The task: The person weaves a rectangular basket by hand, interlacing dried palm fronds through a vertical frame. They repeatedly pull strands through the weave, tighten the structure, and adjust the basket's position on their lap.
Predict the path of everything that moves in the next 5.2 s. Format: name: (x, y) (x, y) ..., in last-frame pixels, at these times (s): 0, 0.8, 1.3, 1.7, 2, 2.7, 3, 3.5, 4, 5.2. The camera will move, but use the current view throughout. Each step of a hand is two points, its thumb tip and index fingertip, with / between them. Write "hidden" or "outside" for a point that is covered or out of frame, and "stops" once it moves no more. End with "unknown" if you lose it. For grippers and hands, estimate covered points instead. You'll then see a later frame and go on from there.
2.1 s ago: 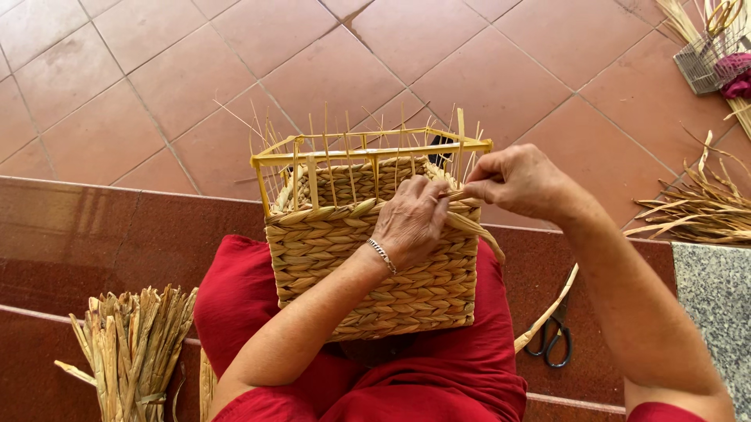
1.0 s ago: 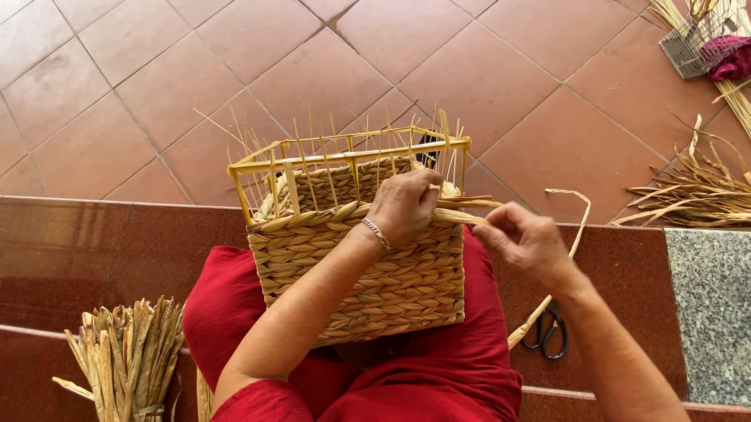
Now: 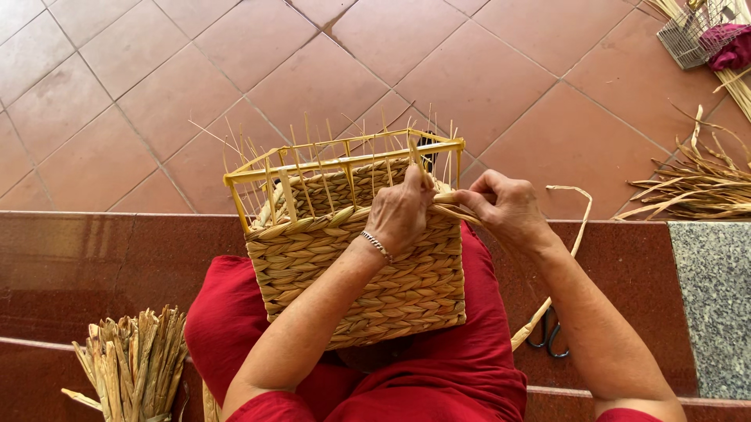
dried palm weaving strand: (451, 199) (503, 183) (474, 116) (448, 143) (465, 164) (486, 176) (488, 175) (490, 174) (491, 166) (491, 166)
small bunch of long dried palm strands: (210, 403) (210, 403) (210, 403) (210, 403) (210, 403) (210, 403) (206, 391) (199, 373) (185, 334) (385, 283)
left hand: (432, 189)/(424, 181) (449, 196)/(443, 192) (439, 187)/(436, 182) (425, 201)/(432, 183) (174, 262)/(174, 252) (185, 375)/(163, 380) (216, 350)/(204, 347) (218, 364)/(218, 363) (260, 303)/(256, 292) (390, 264)/(389, 254)
right hand: (458, 196)/(471, 196) (476, 185)/(475, 183) (452, 185)/(443, 174) (471, 173)/(467, 166) (483, 174)/(473, 171) (511, 182)/(495, 189) (516, 181)/(502, 189) (515, 179)/(500, 188) (521, 197)/(528, 188) (461, 221)/(452, 211)

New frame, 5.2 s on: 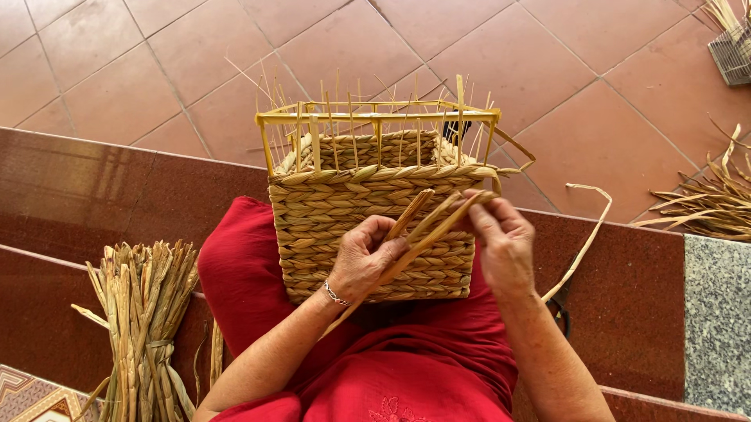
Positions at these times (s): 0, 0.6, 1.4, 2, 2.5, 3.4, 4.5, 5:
rectangular woven basket with yellow frame: (375, 209) (375, 209) (373, 214) (371, 213) (371, 213) (370, 212) (365, 199) (357, 209)
small bunch of long dried palm strands: (401, 252) (408, 259) (449, 254) (456, 247) (459, 245) (458, 243) (306, 239) (304, 251)
left hand: (403, 242)/(402, 231) (394, 233)/(400, 224) (461, 177)/(470, 167) (456, 168)/(460, 163) (465, 171)/(464, 176) (474, 163)/(459, 171) (274, 197)/(266, 189) (301, 203)/(308, 188)
right hand: (481, 204)/(472, 194) (453, 219)/(458, 196) unknown

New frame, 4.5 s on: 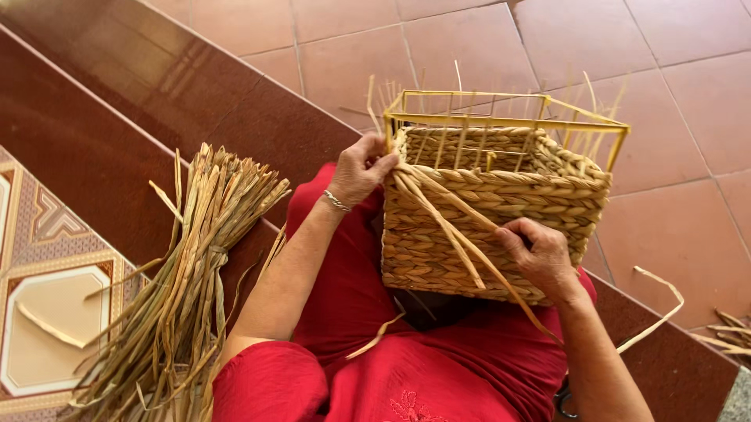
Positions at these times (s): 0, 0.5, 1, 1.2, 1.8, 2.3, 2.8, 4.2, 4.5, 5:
small bunch of long dried palm strands: (467, 223) (464, 237) (468, 235) (470, 230) (446, 200) (479, 214) (465, 208) (492, 193) (495, 181) (503, 182)
left hand: (394, 159)/(389, 148) (419, 178)/(434, 167) (430, 173)/(435, 161) (427, 177)/(425, 170) (430, 162)/(434, 123) (425, 189)/(453, 169) (443, 194)/(443, 183) (452, 177)/(460, 174) (459, 206)/(457, 187) (458, 187)/(460, 174)
right hand: (498, 232)/(500, 227) (478, 184)/(492, 183) (487, 173)/(492, 177) (467, 184)/(483, 182) (451, 214)/(470, 198) (491, 202)/(488, 184) (491, 156)/(489, 149) (500, 191)/(514, 189) (491, 169)/(504, 173) (482, 180)/(505, 177)

